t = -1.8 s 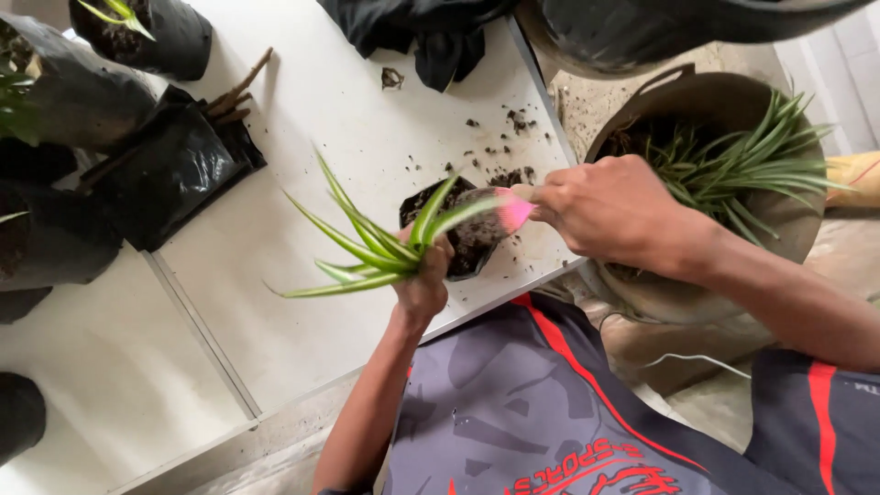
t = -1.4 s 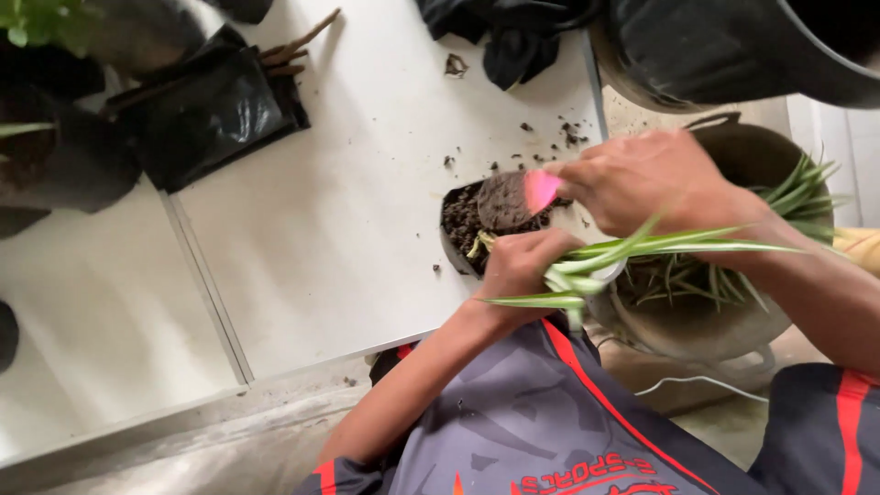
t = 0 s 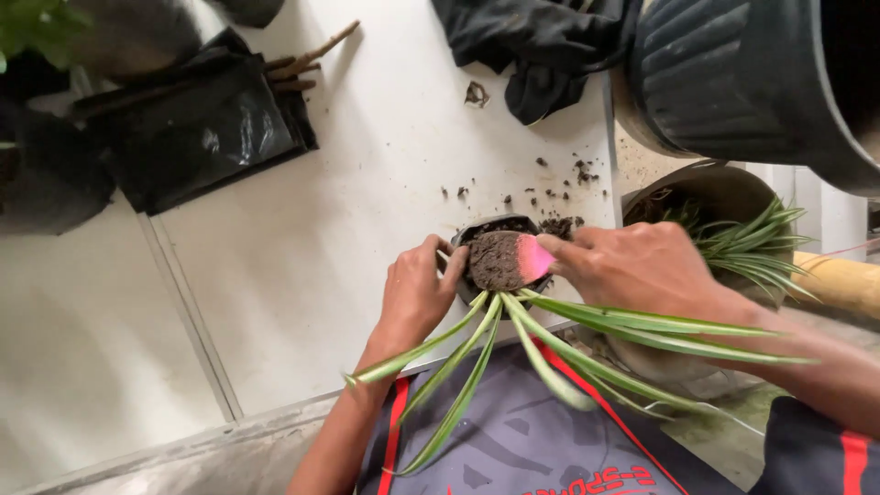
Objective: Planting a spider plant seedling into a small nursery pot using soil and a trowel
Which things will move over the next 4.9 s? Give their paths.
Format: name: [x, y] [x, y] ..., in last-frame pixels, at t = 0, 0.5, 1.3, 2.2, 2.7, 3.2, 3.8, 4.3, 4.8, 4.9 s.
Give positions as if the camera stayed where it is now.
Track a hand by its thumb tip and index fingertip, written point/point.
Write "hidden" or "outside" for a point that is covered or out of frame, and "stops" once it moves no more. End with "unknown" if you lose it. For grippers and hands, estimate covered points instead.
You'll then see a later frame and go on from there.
pink plastic trowel: [523, 258] [504, 260] [523, 257] [548, 268] [552, 286] [550, 291] [551, 303] [554, 284] [558, 305] [556, 306]
small black polybag pot: [499, 261] [493, 254] [497, 255] [502, 261] [499, 273] [500, 277] [503, 284] [518, 285] stops
left hand: [465, 252]/[450, 259] [453, 258]/[445, 266] [479, 224]/[477, 219] [519, 214]/[523, 214] [511, 229]/[520, 217] [522, 228]/[519, 227] [539, 245]/[540, 243] [512, 235]/[515, 229] [563, 245]/[561, 245] [558, 235]/[551, 236]
right hand: [552, 267]/[557, 249] [540, 255]/[540, 261] [584, 281]/[556, 257] [599, 323]/[583, 322] [600, 327]/[582, 312] [597, 329]/[573, 307] [597, 346]/[578, 327] [593, 320]/[571, 299] [597, 349]/[583, 294] [594, 351]/[582, 297]

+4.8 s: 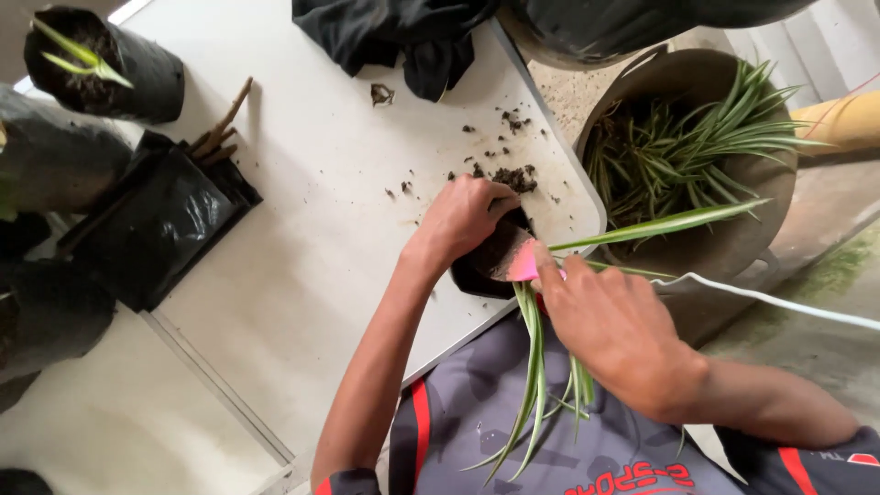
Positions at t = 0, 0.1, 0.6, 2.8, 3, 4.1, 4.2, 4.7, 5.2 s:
variegated spider plant seedling: [531, 305] [531, 305] [531, 305] [514, 294] [511, 309] [524, 305] [523, 303] [465, 238] [463, 226]
pink plastic trowel: [517, 260] [515, 262] [505, 242] [573, 187] [528, 224] [485, 223] [508, 221] [530, 226] [511, 255]
small black polybag pot: [488, 257] [487, 254] [488, 251] [468, 235] stops
left hand: [512, 201]/[514, 202] [504, 194]/[502, 197] [460, 204]/[462, 206] [498, 259]/[495, 258] [498, 271]/[502, 268] [508, 268]/[513, 267] [506, 267]/[512, 267] [485, 226]/[475, 239] [488, 219]/[485, 240]
right hand: [569, 288]/[538, 241] [566, 291]/[538, 244] [536, 256]/[531, 241] [606, 226]/[619, 221] [565, 244]/[535, 207] [491, 209]/[506, 208] [508, 209]/[529, 213] [563, 229]/[567, 217] [547, 264]/[559, 265]

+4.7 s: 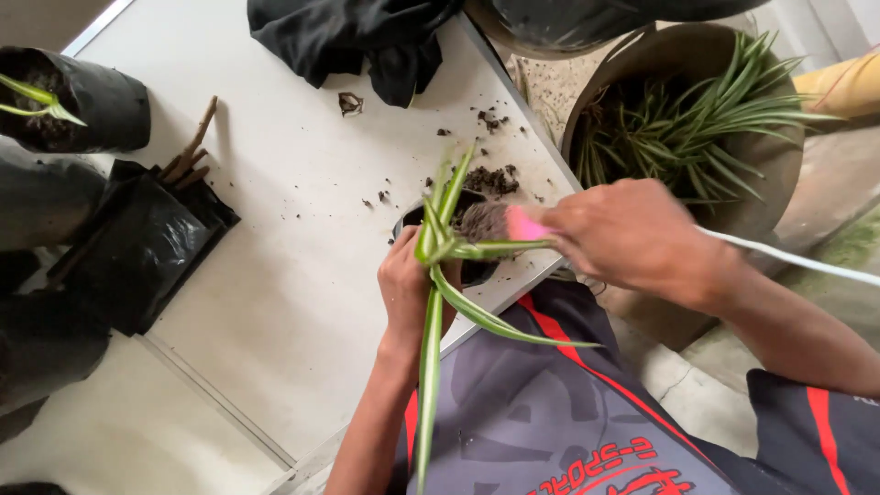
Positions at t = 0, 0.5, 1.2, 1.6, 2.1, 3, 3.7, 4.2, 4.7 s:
variegated spider plant seedling: [436, 252] [428, 238] [424, 234] [453, 230] stops
pink plastic trowel: [516, 224] [497, 256] [505, 224] [569, 109] outside stops
left hand: [457, 237]/[449, 250] [460, 230]/[458, 251] [459, 231]/[466, 245] [487, 239]/[471, 248] [295, 278]/[313, 217] [404, 229]/[410, 222] [412, 203]/[430, 194] [430, 203]/[433, 211] [416, 228]/[415, 229]
right hand: [542, 234]/[548, 218] [527, 271]/[542, 268] [536, 226]/[543, 215] outside [600, 76]/[591, 97] [470, 193]/[497, 203] [458, 202]/[442, 186] [460, 195]/[439, 179] [475, 198]/[481, 193]

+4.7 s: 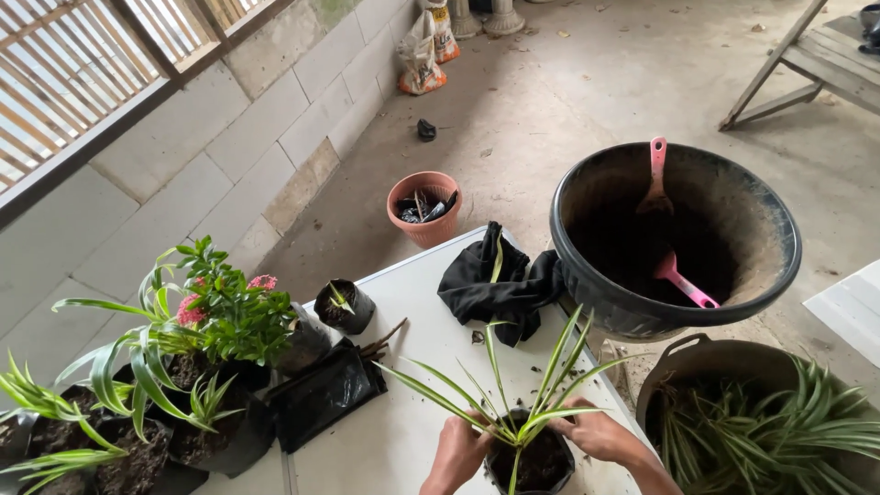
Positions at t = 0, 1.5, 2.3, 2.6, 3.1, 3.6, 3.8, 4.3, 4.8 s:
left hand: [498, 429]/[497, 431] [498, 465]/[493, 462] [501, 460]/[491, 470] [496, 463]/[481, 480] [494, 442]/[482, 443] [498, 420]/[504, 411] [501, 414]/[503, 408] [506, 425]/[497, 403] [491, 417]/[501, 409]
right hand: [545, 416]/[553, 420] [562, 439]/[573, 455] [563, 429]/[570, 432] [566, 430]/[575, 438] [556, 418]/[561, 408] [536, 397]/[540, 400] [529, 407]/[529, 409] [535, 410]/[538, 399] [537, 405]/[527, 393]

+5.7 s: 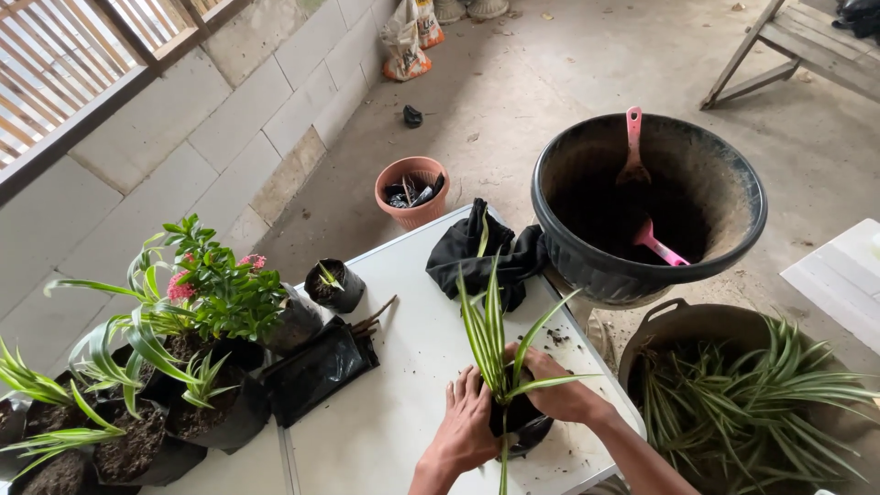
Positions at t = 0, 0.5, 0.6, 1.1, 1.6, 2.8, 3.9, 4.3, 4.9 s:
variegated spider plant seedling: [500, 382] [513, 386] [512, 393] [501, 376] [512, 379] [505, 389] [472, 435] [473, 433] [473, 418]
pink plastic trowel: [652, 242] [652, 242] [652, 242] [652, 242] [652, 242] [652, 242] [637, 205] [596, 198] [597, 226]
left hand: [510, 439]/[496, 368] [535, 439]/[515, 372] [531, 437]/[512, 374] [517, 401]/[515, 388] [521, 383]/[521, 375] [523, 385]/[523, 405] [467, 416]/[480, 423] [507, 428]/[498, 444] [488, 412]/[497, 419]
right hand: [508, 373]/[491, 370] [493, 396]/[481, 393] [496, 391]/[505, 401] [508, 349]/[512, 356] [515, 415]/[513, 397] [578, 391]/[548, 343] [657, 225]/[657, 215] [602, 205]/[612, 214] [625, 227]/[628, 237]

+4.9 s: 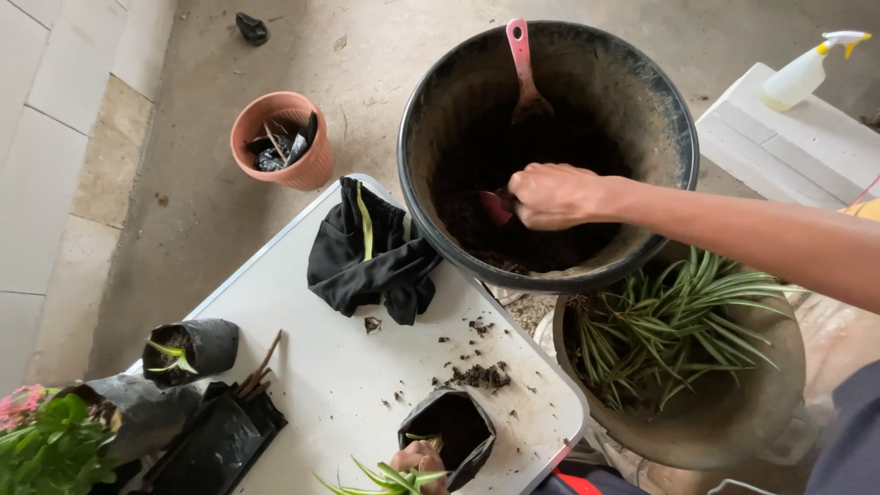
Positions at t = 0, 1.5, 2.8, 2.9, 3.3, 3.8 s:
variegated spider plant seedling: [403, 483] [396, 471] outside outside outside [391, 494]
pink plastic trowel: [495, 208] [515, 219] [490, 399] [488, 395] [472, 412] [469, 423]
left hand: [417, 477]/[430, 474] [419, 459]/[422, 478] [404, 477]/outside [396, 488]/outside [393, 490]/outside [408, 475]/outside
right hand: [530, 200]/[536, 208] [531, 211]/[514, 207] [513, 403]/[486, 376] [510, 403]/[491, 375] [497, 432]/[481, 406] [504, 453]/[498, 431]

